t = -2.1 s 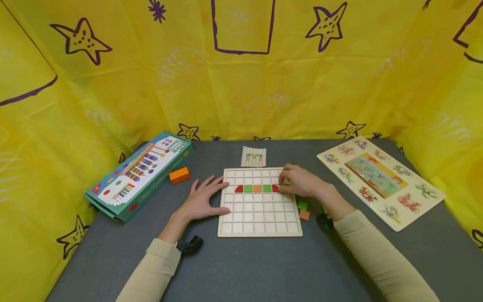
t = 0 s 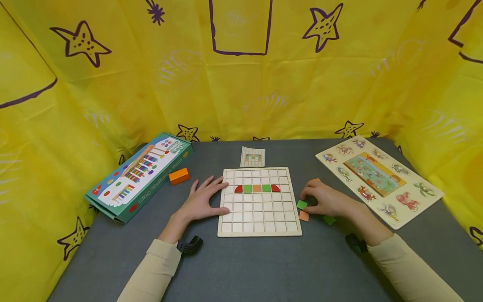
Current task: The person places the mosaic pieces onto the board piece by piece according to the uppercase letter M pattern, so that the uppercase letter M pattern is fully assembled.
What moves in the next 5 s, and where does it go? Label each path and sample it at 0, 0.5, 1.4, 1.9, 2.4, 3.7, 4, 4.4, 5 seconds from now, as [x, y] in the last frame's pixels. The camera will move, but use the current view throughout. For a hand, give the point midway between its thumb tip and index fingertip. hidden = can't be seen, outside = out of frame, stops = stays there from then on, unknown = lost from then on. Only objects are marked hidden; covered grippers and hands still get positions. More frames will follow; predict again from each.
green square tile: [302, 205] [302, 203] [278, 193] [250, 193] [239, 197] stops
right hand: [301, 208] [300, 207] [277, 198] [248, 197] [236, 199] [251, 193] [266, 193] [282, 197] [296, 208]

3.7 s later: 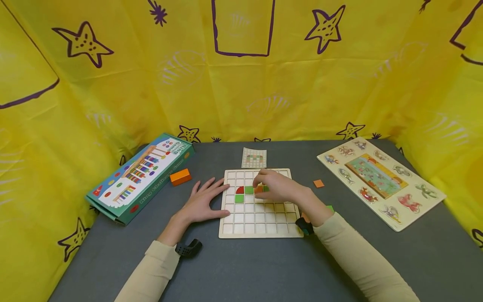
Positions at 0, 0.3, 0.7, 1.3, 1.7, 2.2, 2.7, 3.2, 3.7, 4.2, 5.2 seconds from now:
orange square tile: [305, 216] [305, 216] [305, 216] [305, 216] [306, 218] [306, 216] [292, 204] [266, 199] [248, 202] [240, 205] [239, 208]
right hand: [252, 194] [267, 194] [284, 198] [298, 210] [302, 218] [304, 218] [290, 208] [264, 203] [245, 204] stops

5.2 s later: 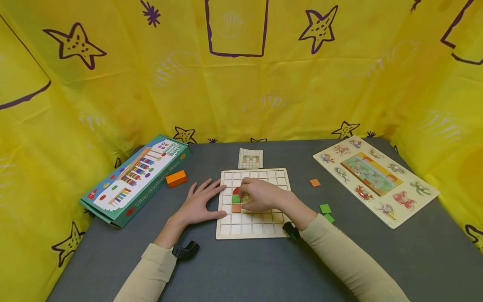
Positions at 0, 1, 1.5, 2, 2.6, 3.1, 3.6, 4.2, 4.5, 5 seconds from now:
green square tile: [325, 209] [325, 209] [325, 209] [325, 209] [325, 209] [319, 202] [285, 197] [260, 197] [257, 198] [255, 199]
right hand: [239, 205] [283, 190] [302, 194] [317, 203] [324, 211] [316, 206] [282, 200] [257, 200] [254, 200] [253, 201]

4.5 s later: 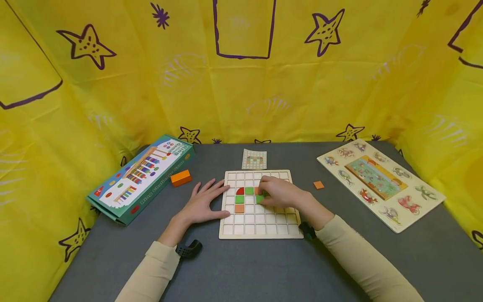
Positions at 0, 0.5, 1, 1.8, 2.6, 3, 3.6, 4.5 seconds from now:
green square tile: [331, 221] [331, 221] [331, 221] [331, 221] [331, 221] [331, 220] [319, 215] [279, 198]
right hand: [257, 201] [256, 201] [261, 197] [301, 204] [323, 221] [330, 223] [317, 218] [278, 202]

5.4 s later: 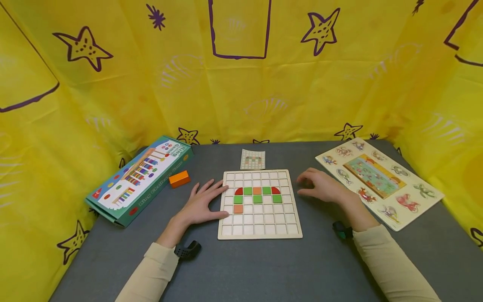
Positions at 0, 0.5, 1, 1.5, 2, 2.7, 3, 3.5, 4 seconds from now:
orange square tile: [317, 184] [317, 184] [317, 184] [318, 186] [309, 189] [286, 201] [279, 207] stops
right hand: [297, 190] [313, 188] [316, 186] [317, 189] [307, 193] [284, 204] [277, 210] stops

